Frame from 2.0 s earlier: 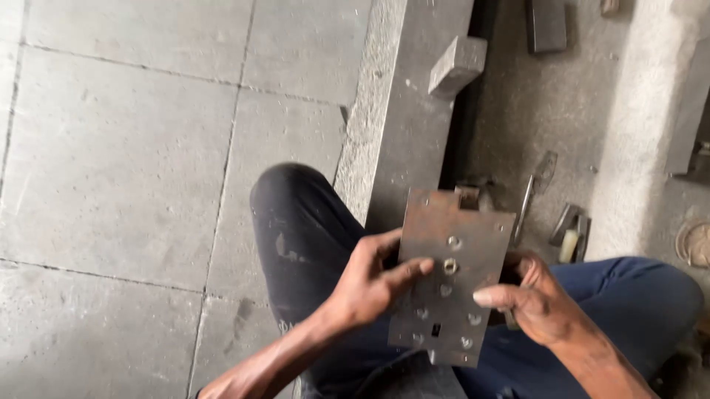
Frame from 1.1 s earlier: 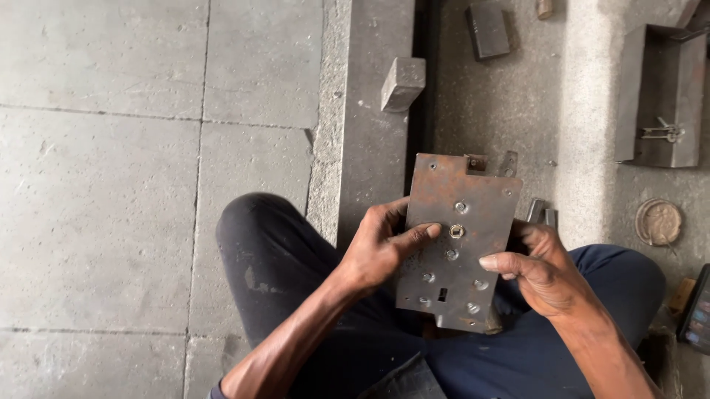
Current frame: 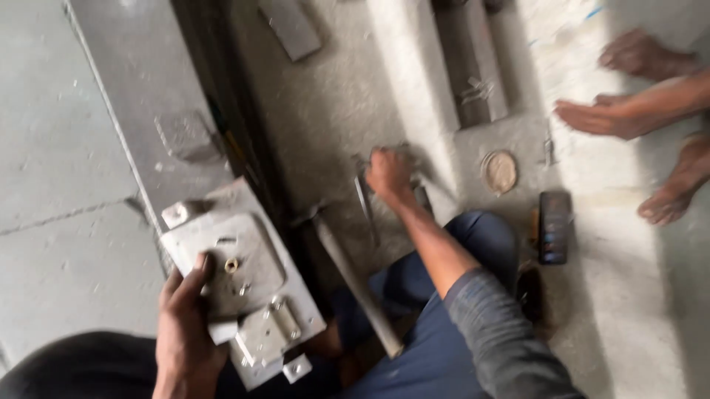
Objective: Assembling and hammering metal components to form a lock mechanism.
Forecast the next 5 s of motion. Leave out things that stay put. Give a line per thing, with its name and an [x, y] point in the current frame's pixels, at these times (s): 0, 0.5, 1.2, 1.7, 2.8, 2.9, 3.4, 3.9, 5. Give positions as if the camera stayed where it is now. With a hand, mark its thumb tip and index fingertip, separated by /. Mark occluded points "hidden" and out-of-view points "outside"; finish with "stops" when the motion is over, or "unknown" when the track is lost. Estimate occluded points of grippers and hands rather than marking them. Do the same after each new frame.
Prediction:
rectangular metal lock body: [244, 283] [248, 283] [270, 321] [271, 323] [260, 379] outside outside outside outside
small tapered metal lever plate with holes: [369, 159] [368, 155] [281, 292] [280, 291] [279, 344] outside outside outside hidden
ball-peen hammer with wooden handle: [353, 277] [353, 277] [353, 277] [353, 277] [353, 277] [353, 277] [353, 277] [353, 277] [371, 254]
left hand: [205, 258]/[212, 249] [206, 261]/[216, 254] [232, 283]/[262, 267] [236, 286]/[265, 266] [226, 343]/[252, 312] outside/[214, 374] outside outside outside
right hand: [369, 164]/[376, 162] [366, 156]/[368, 155] [288, 284]/[274, 248] [283, 285]/[276, 245] [281, 339]/[274, 295] [259, 394]/[246, 345] outside outside [338, 252]/[350, 221]

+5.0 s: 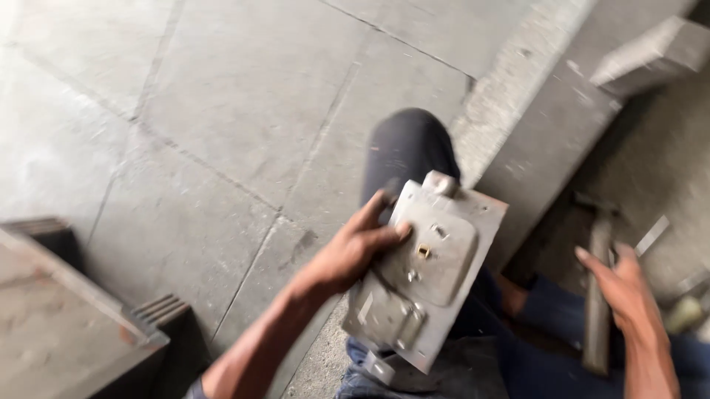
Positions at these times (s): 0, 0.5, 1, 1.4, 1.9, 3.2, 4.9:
rectangular metal lock body: [424, 272] [369, 195] [386, 194] [400, 189] [402, 190] [402, 187] [397, 243]
ball-peen hammer with wooden handle: [600, 283] [596, 252] [621, 244] [518, 252] [495, 252] [608, 270] [606, 278]
left hand: [405, 224]/[403, 197] [365, 156]/[386, 146] [381, 173]/[388, 154] [399, 188]/[398, 178] [400, 187]/[400, 176] [399, 154]/[421, 129] [391, 223]/[375, 199]
right hand: [577, 251]/[607, 242] [577, 249]/[616, 244] [598, 262]/[632, 240] [514, 298]/[539, 243] [503, 303]/[504, 281] [611, 245]/[632, 246] [659, 258]/[675, 255]

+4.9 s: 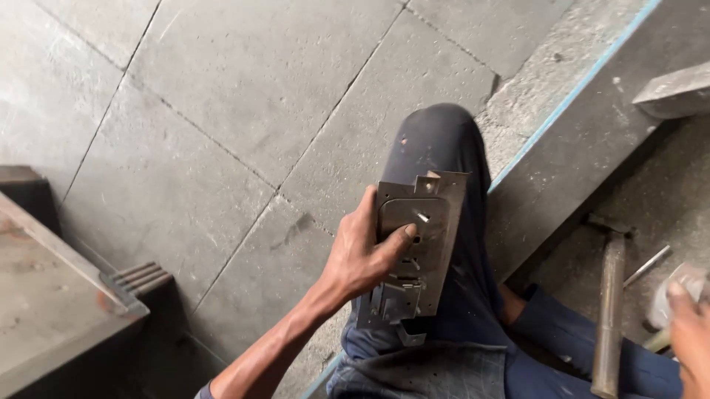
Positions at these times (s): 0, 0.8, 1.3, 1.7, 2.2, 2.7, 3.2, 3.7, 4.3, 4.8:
rectangular metal lock body: [413, 249] [406, 251] [410, 249] [411, 247] [411, 276] [414, 279] [418, 278] [418, 277] [413, 261] hidden
small tapered metal lever plate with holes: [671, 297] [418, 244] [416, 240] [414, 238] [418, 269] [420, 270] [420, 270] [420, 269] hidden hidden
rough grey steel block: [677, 92] [677, 92] [677, 92] [677, 92] [677, 92] [677, 92] [677, 92] [677, 92] [677, 92] outside
left hand: [410, 228]/[393, 199] [400, 215]/[395, 194] [395, 198]/[383, 206] [398, 197]/[381, 211] [403, 230]/[393, 232] [406, 234]/[390, 236] [385, 234]/[368, 241] [406, 255]/[397, 257] [403, 249]/[405, 227] unknown
right hand: [663, 288]/[678, 286] [424, 242]/[426, 223] [423, 239]/[431, 226] [421, 240]/[432, 226] [426, 271]/[430, 257] [427, 271]/[432, 257] [429, 270]/[433, 258] [437, 275]/[438, 250] [538, 206]/[570, 166] outside

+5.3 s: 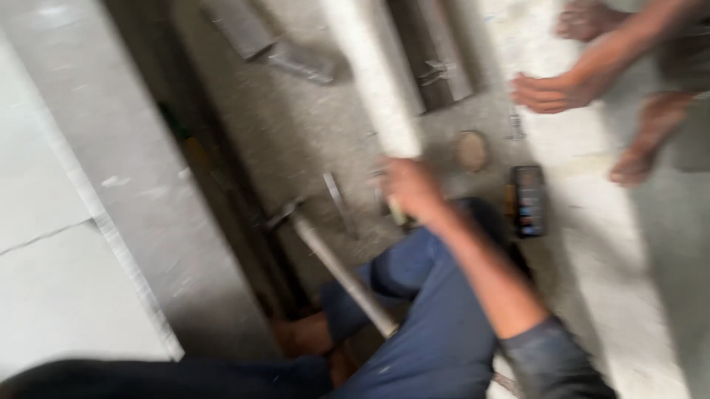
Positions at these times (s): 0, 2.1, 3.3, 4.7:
small tapered metal lever plate with holes: hidden hidden [60, 257] [136, 227]
steel punch: hidden [415, 277] hidden [170, 220]
right hand: [383, 178]/[380, 171] [425, 317]/[438, 301] [424, 213]/[414, 199] [167, 222]/[167, 220]

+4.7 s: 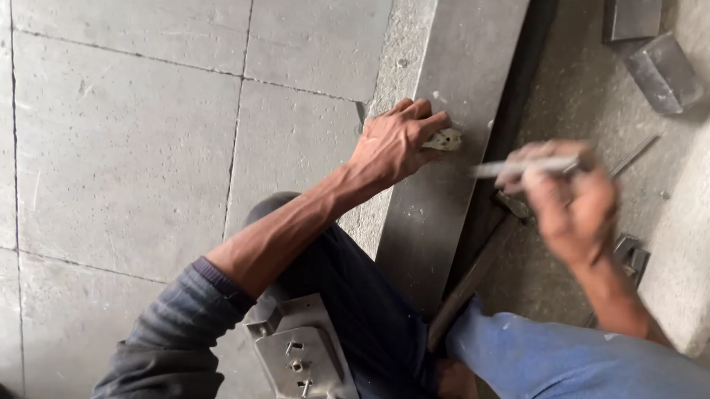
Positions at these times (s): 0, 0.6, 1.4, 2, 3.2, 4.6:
small tapered metal lever plate with holes: [443, 140] [443, 140] hidden hidden hidden [452, 117]
ball-peen hammer with wooden handle: [472, 277] [472, 277] outside [487, 150] [564, 198] [551, 139]
steel punch: [527, 167] [468, 135] [468, 136] [434, 114] [455, 135] [424, 103]
left hand: [447, 159]/[444, 128] [455, 151]/[456, 128] [457, 139]/[453, 136] [439, 132]/[440, 129] [453, 146]/[450, 128] [431, 122]/[434, 115]
right hand: [525, 169]/[522, 166] [462, 154]/[479, 121] [601, 218]/[593, 203] [456, 144]/[466, 141] [557, 218]/[589, 188] [522, 126]/[534, 130]

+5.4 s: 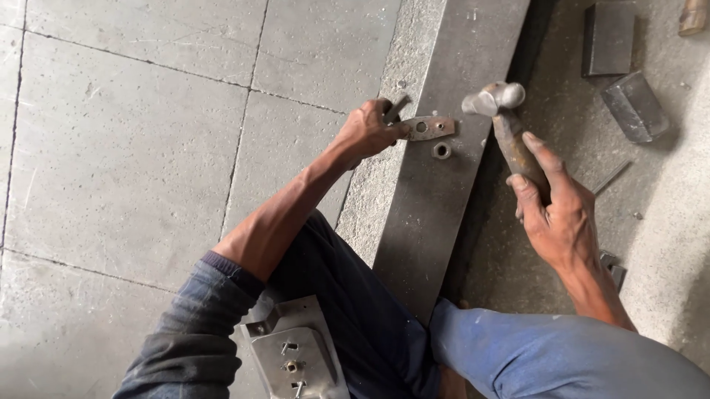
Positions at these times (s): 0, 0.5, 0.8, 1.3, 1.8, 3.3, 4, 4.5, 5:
small tapered metal lever plate with holes: [426, 127] [429, 119] [431, 127] [436, 108] [460, 110] [448, 100] [442, 110] [442, 115] [451, 143]
ball-peen hammer with wooden handle: [527, 172] [503, 169] [500, 170] [497, 150] [549, 178] [642, 265] [511, 148] [506, 149] [544, 201]
steel punch: [396, 109] [402, 102] [404, 107] [407, 87] [422, 80] hidden hidden hidden hidden
left hand: [407, 126]/[396, 118] [413, 118]/[401, 120] [417, 121]/[402, 120] [419, 116]/[402, 111] [462, 108]/[412, 63] [439, 94]/[418, 57] [433, 113]/[404, 135] [437, 115]/[402, 126] [450, 128]/[453, 83]
right hand: [514, 181]/[528, 138] [517, 175]/[529, 145] [517, 170]/[524, 139] [500, 171]/[510, 132] [546, 186]/[555, 145] [634, 274]/[665, 248] [510, 162]/[521, 125] [507, 159]/[511, 122] [541, 208]/[549, 168]

